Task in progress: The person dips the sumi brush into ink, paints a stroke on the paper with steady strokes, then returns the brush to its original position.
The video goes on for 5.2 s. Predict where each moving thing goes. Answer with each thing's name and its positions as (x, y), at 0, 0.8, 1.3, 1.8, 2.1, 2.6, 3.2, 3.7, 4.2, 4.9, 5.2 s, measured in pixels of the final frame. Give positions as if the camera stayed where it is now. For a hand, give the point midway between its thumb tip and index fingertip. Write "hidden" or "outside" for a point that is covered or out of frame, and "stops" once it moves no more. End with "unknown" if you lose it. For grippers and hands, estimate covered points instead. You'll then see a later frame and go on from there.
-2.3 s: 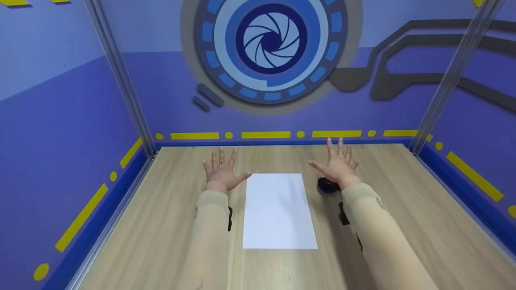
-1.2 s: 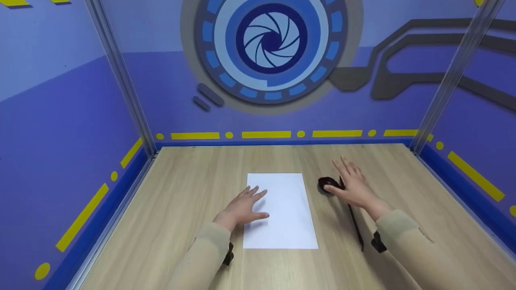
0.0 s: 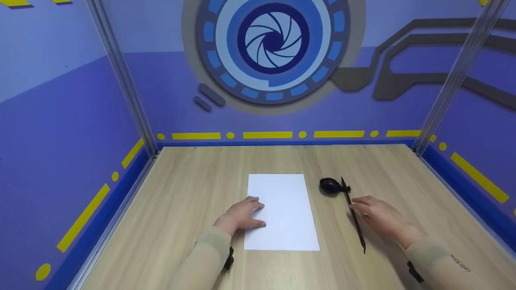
dark sumi ink brush: (353, 214) (353, 213) (351, 212) (353, 199) (355, 185) (369, 167) (373, 171) (368, 174) (368, 175) (370, 175) (372, 172)
right hand: (357, 212) (355, 216) (354, 216) (355, 201) (355, 187) (364, 169) (370, 173) (365, 175) (365, 177) (367, 177) (369, 173)

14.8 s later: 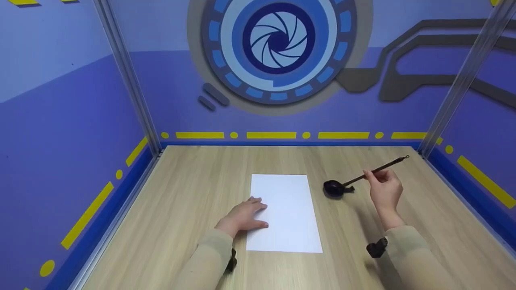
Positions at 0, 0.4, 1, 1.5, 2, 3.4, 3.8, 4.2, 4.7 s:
dark sumi ink brush: (372, 172) (375, 169) (361, 160) (335, 161) (313, 166) (295, 177) (295, 178) (297, 178) (301, 178)
right hand: (370, 175) (373, 172) (361, 164) (337, 164) (314, 169) (295, 179) (296, 179) (298, 179) (302, 180)

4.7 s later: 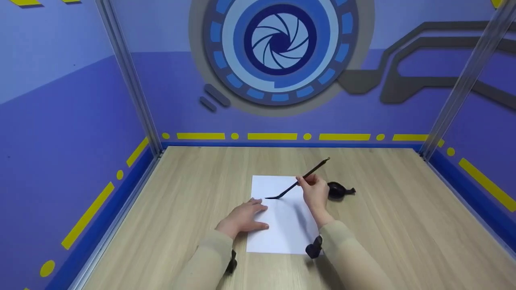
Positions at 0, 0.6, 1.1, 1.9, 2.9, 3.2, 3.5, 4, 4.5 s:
dark sumi ink brush: (302, 180) (308, 179) (314, 180) (325, 180) (339, 179) (352, 174) (357, 173) (364, 173) (373, 172)
right hand: (303, 182) (309, 182) (315, 182) (325, 183) (340, 181) (352, 175) (358, 174) (364, 174) (373, 173)

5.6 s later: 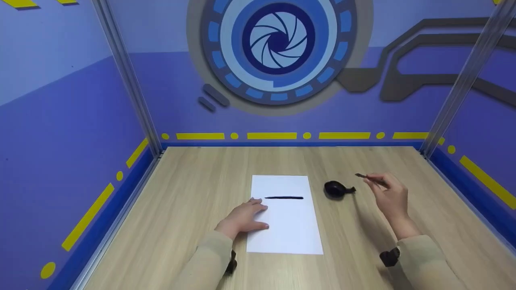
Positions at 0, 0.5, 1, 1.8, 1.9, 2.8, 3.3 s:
dark sumi ink brush: (373, 181) (355, 205) (355, 211) (355, 213) stops
right hand: (367, 181) (357, 207) (358, 211) (356, 215) (356, 216) (357, 219) (358, 210)

